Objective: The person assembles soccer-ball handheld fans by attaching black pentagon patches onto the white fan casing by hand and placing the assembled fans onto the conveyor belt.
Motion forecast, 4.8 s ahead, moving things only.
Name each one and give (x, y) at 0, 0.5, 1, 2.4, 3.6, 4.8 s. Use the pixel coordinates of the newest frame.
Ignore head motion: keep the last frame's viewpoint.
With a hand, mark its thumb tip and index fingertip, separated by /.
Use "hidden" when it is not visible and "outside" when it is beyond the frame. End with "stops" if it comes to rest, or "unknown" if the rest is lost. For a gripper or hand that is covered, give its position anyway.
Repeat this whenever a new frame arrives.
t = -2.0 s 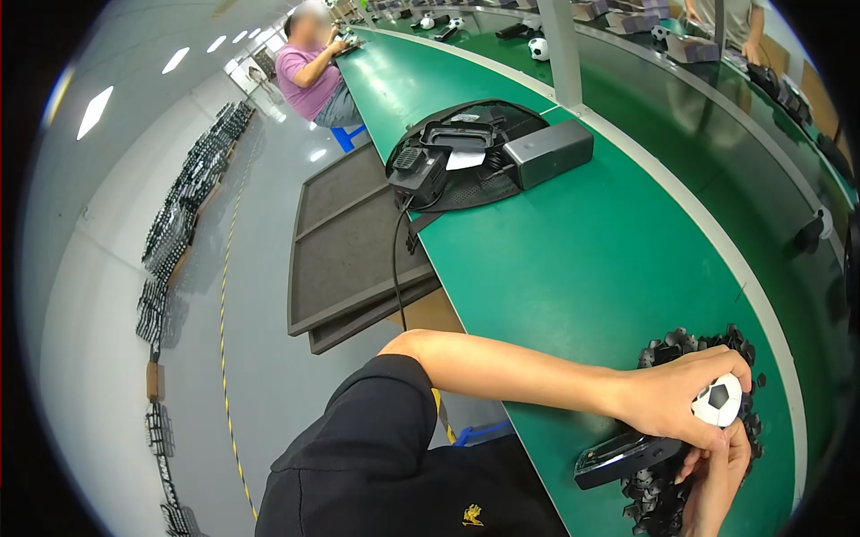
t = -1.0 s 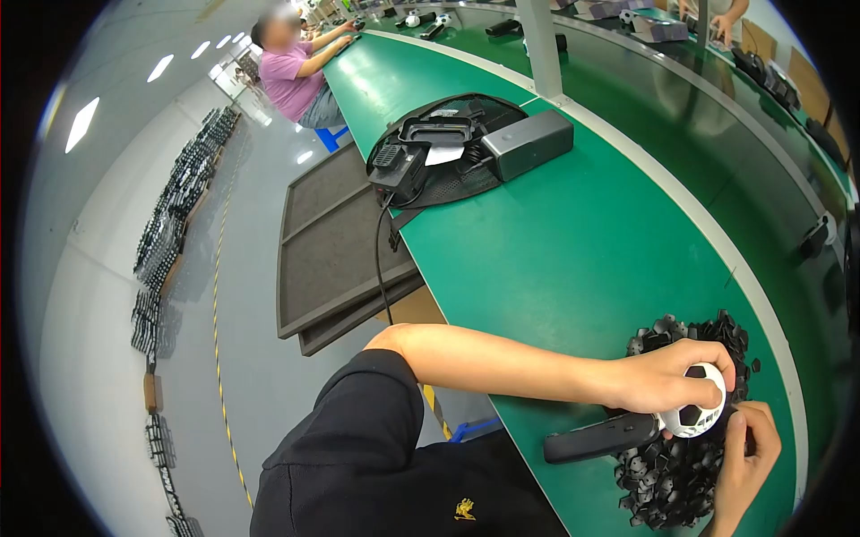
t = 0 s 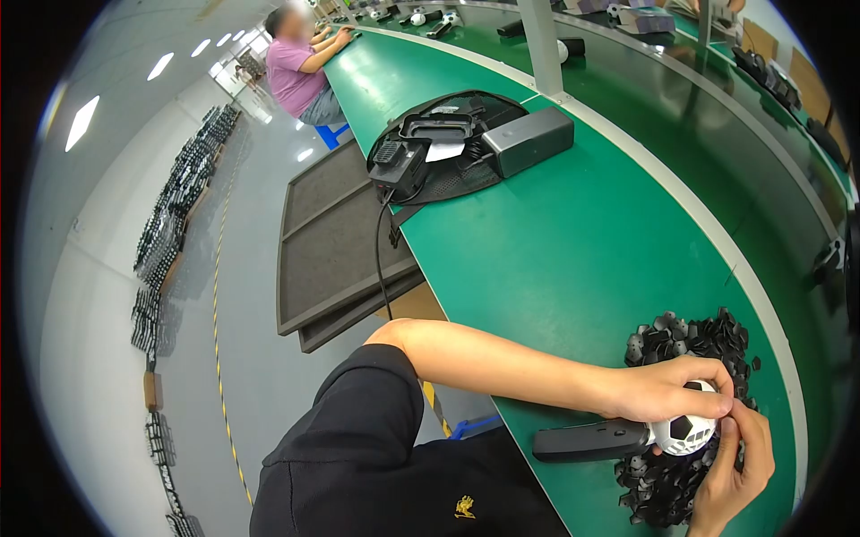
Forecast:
soccer-ball fan with black handle: (653, 430) (650, 426) (658, 404) (546, 374) (510, 346) (532, 366)
left hand: (723, 408)/(721, 410) (730, 389)/(727, 395) (721, 354)/(727, 365) (725, 359)/(730, 365) (704, 362)/(706, 383) (697, 325)/(719, 366)
right hand: (726, 421)/(737, 398) (701, 438)/(719, 401) (707, 429)/(717, 415) (725, 410)/(730, 389) (773, 378)/(773, 367) (693, 416)/(711, 410)

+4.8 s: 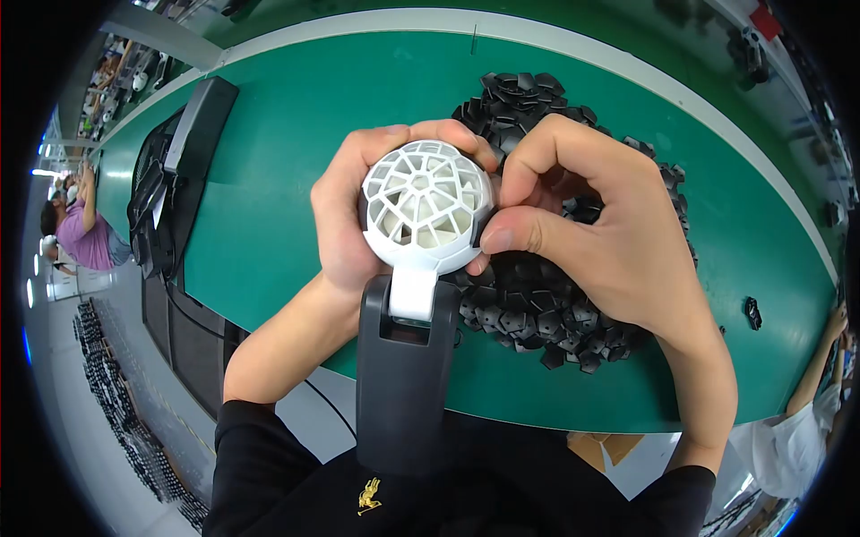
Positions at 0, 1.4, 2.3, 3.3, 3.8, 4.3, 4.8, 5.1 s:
soccer-ball fan with black handle: (418, 268) (736, 80) stops
soccer-ball fan with black handle: outside outside outside (234, 179) (323, 216) (330, 186) (339, 154) (345, 134)
left hand: (381, 127)/(478, 140) (402, 86)/(407, 96) outside (276, 242)/(402, 112) (377, 147)/(442, 151) (469, 170)/(467, 96) (557, 229)/(508, 102) (483, 227)/(474, 114)
right hand: (495, 238)/(522, 206) (593, 175)/(583, 149) (608, 140)/(600, 128) (566, 247)/(530, 271) (666, 217)/(647, 197) (530, 218)/(532, 205) (512, 194)/(516, 190) (518, 221)/(527, 198)

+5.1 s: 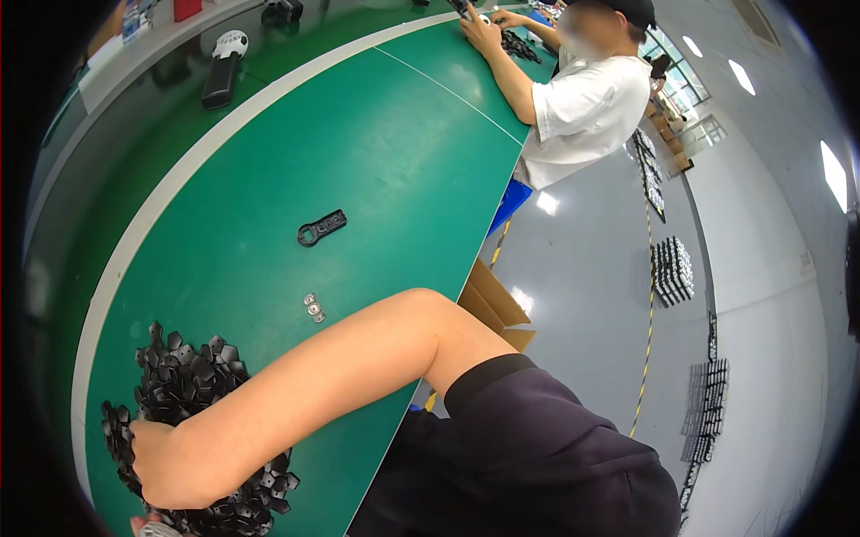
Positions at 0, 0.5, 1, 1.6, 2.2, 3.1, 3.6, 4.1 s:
soccer-ball fan with black handle: (159, 530) (169, 531) outside outside outside outside outside outside

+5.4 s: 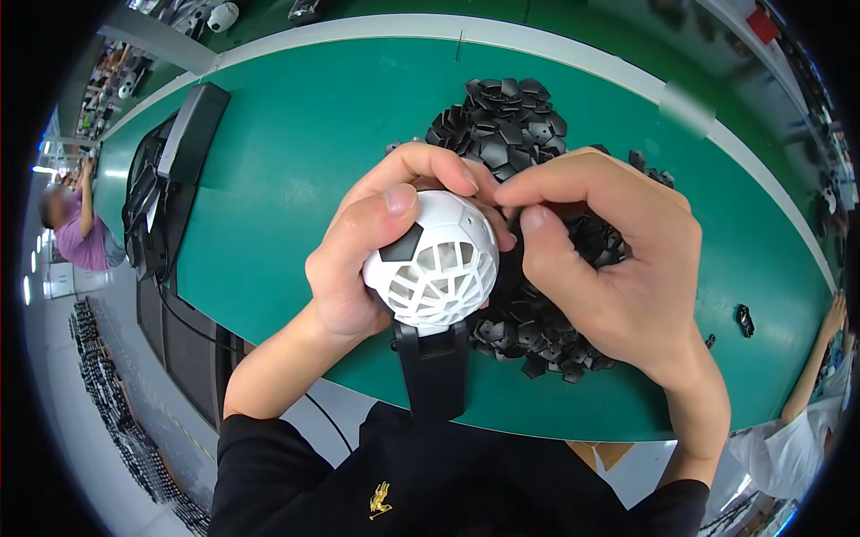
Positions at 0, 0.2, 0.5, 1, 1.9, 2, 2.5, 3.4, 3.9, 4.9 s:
soccer-ball fan with black handle: (431, 295) (432, 295) (430, 321) (456, 322) (416, 253) (408, 251) (393, 271) (411, 294) (447, 153) (725, 33)
left hand: (388, 191)/(468, 185) (388, 191)/(471, 182) (305, 197)/(381, 155) (331, 212)/(391, 184) (348, 139)/(392, 144) (352, 132)/(393, 139) (381, 118)/(430, 144) (311, 166)/(403, 160) (260, 100)/(310, 51) outside
right hand: (543, 221)/(519, 197) (531, 210)/(512, 193) (484, 262)/(484, 237) (543, 224)/(560, 193) (570, 208)/(579, 203) (574, 215)/(580, 205) (578, 204)/(554, 185) (464, 228)/(491, 256) (532, 232)/(500, 151) (586, 61)/(601, 56)

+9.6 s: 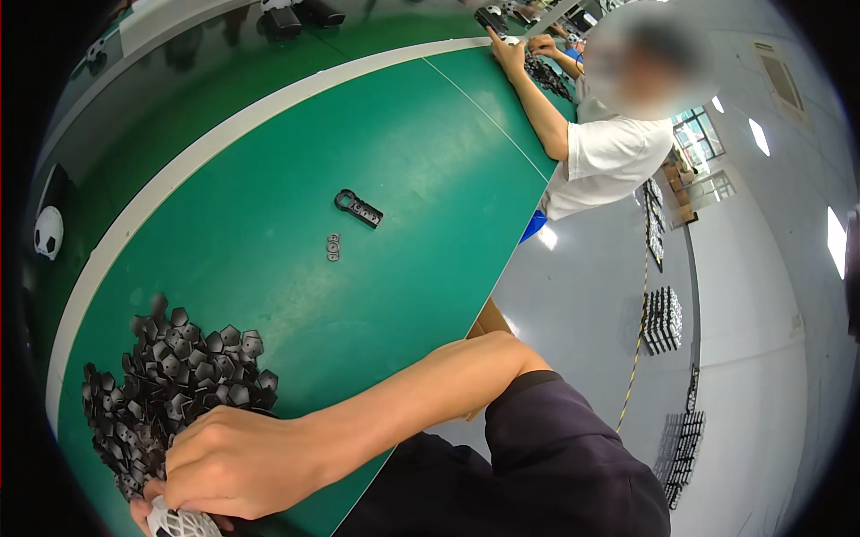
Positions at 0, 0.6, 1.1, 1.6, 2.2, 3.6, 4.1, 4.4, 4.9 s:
soccer-ball fan with black handle: (184, 522) (180, 526) (159, 534) hidden hidden outside outside outside (174, 533)
left hand: outside/(142, 487) outside/(136, 496) outside/(140, 513) unknown
right hand: (193, 500)/(192, 496) (189, 502)/(190, 501) outside outside outside (198, 499)/(170, 496) (169, 381)/(157, 367) (188, 341)/(187, 322) (134, 389)/(132, 385)

